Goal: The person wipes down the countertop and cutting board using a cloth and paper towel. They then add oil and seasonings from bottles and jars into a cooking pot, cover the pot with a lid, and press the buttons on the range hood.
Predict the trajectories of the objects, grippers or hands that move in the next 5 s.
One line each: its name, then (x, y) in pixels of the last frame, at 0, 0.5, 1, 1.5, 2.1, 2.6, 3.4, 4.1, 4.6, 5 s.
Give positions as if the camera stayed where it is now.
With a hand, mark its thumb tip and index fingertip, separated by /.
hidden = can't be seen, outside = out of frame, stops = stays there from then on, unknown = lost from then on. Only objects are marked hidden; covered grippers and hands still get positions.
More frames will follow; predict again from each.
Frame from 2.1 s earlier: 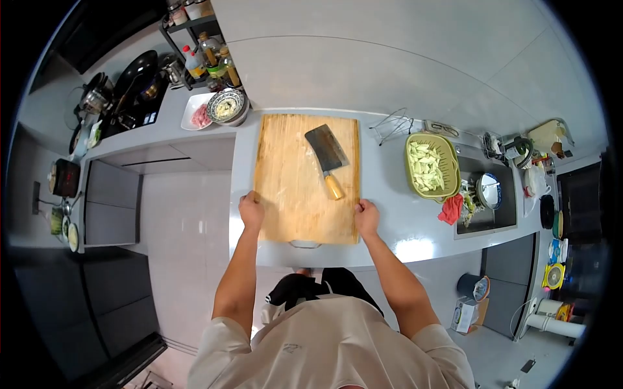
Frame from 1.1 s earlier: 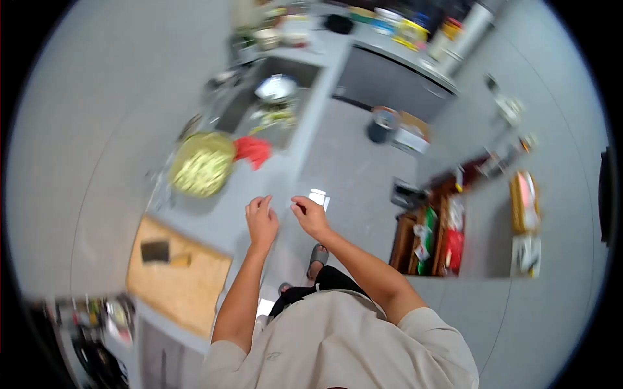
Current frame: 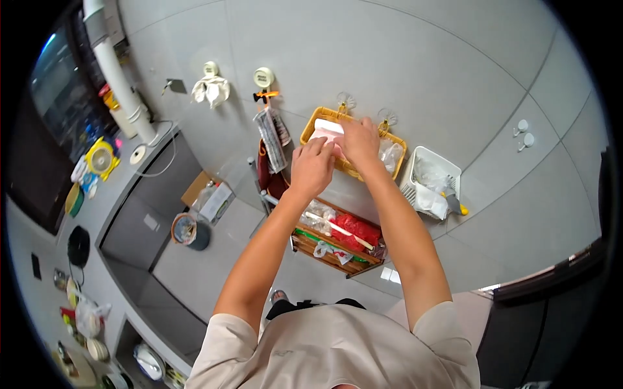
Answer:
white paper towel: (329, 127) (335, 112) (288, 137) (212, 359) outside outside outside outside outside outside
left hand: (331, 158)/(332, 147) (337, 156)/(334, 145) (278, 150)/(288, 142) (206, 365)/(210, 352) outside outside outside outside stops
right hand: (341, 138)/(342, 125) (350, 108)/(355, 104) (309, 127)/(310, 117) (219, 355)/(214, 351) outside outside outside outside outside outside

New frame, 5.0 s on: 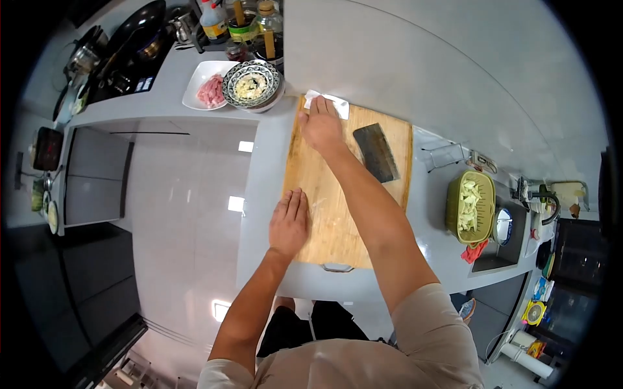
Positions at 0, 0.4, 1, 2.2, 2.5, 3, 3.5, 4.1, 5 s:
white paper towel: (327, 103) (321, 102) (355, 197) (391, 263) (399, 252) (398, 237) (402, 206) (405, 175) (408, 138)
left hand: (304, 209)/(302, 193) (305, 210)/(303, 194) (323, 210)/(326, 199) (385, 265)/(392, 248) (381, 242)/(396, 226) (382, 227)/(389, 207) (387, 200)/(392, 178) (389, 190)/(393, 166) (391, 186)/(394, 163)
right hand: (303, 113)/(317, 99) (307, 113)/(315, 102) (364, 197)/(366, 177) (403, 270)/(411, 262) (400, 260)/(403, 254) (402, 248)/(402, 237) (406, 216)/(405, 207) (410, 182)/(407, 173) (414, 147)/(410, 141)

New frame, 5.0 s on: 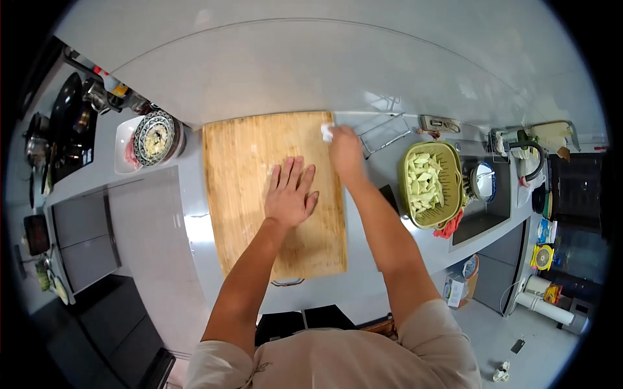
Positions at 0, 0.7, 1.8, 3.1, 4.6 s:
white paper towel: (327, 131) (327, 133) (310, 114) (239, 123) (209, 232)
left hand: (314, 194)/(311, 168) (312, 192)/(309, 167) (262, 194)/(253, 172) (258, 194)/(249, 174) (221, 251)/(212, 244)
right hand: (336, 139)/(331, 134) (335, 138)/(331, 132) (309, 123)/(309, 118) (239, 127)/(235, 123) (220, 236)/(216, 236)

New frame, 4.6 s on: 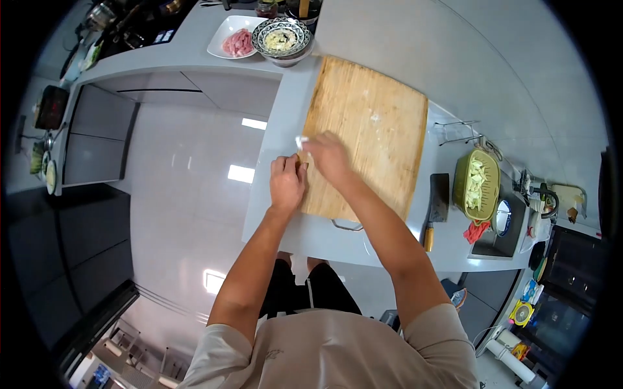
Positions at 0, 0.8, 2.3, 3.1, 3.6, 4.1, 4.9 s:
white paper towel: (301, 142) (309, 105) (264, 235) (427, 277) (481, 300) hidden hidden
left hand: (304, 166)/(296, 156) (309, 156)/(300, 145) (237, 208)/(240, 196) (426, 281)/(435, 272) (479, 294)/(483, 287) (497, 268)/(504, 260) (285, 321)/(276, 312)
right hand: (311, 149)/(307, 148) (316, 109)/(309, 106) (277, 244)/(266, 237) (432, 275)/(428, 270) (482, 302)/(480, 302) (500, 277)/(506, 272) (321, 318)/(317, 311)

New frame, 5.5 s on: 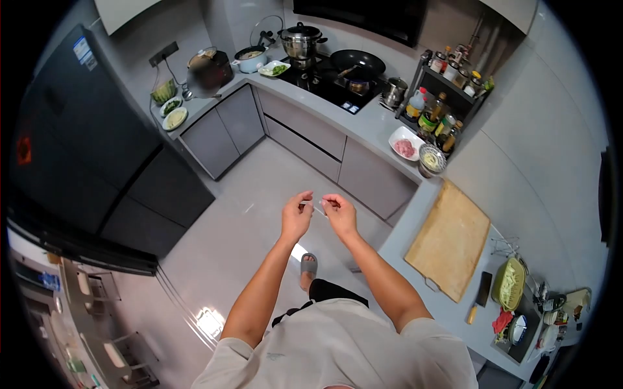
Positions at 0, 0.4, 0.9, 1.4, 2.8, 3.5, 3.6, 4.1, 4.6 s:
left hand: (310, 203)/(310, 192) (288, 121)/(292, 117) (298, 74)/(301, 75) (310, 66)/(313, 78) (238, 59)/(239, 63) (235, 66)/(237, 66) (235, 65)/(237, 65) (232, 60)/(234, 59) (237, 60)/(239, 60)
right hand: (323, 203)/(323, 200) (301, 122)/(302, 122) (304, 84)/(309, 80) (309, 84)/(321, 78) (262, 55)/(263, 54) (265, 46)/(267, 46) (265, 46)/(267, 46) (264, 41)/(266, 42) (277, 45)/(281, 45)

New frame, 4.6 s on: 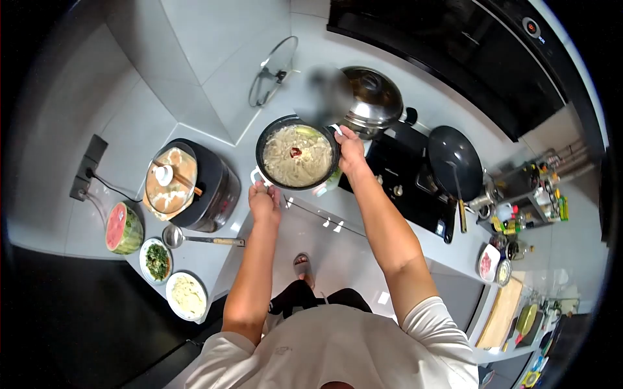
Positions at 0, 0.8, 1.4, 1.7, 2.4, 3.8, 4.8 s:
light blue cooking pot with food: (297, 155) (393, 258) (465, 261) (476, 249) (480, 241) stops
black wok: (455, 162) (455, 162) (455, 162) (455, 162) (455, 162) (472, 176) (498, 193)
metal spatula with wooden handle: (459, 197) (459, 197) (459, 197) (459, 197) (459, 197) (490, 208) (496, 246)
left hand: (257, 182)/(262, 180) (347, 260)/(350, 257) (440, 250)/(441, 253) (455, 236)/(457, 238) (455, 228)/(456, 226) (452, 238)/(449, 236) (473, 262)/(471, 262)
right hand: (335, 133)/(337, 126) (428, 259)/(432, 251) (483, 273)/(485, 269) (491, 262)/(492, 257) (494, 254)/(499, 250) (493, 236)/(498, 227) (503, 263)/(501, 256)

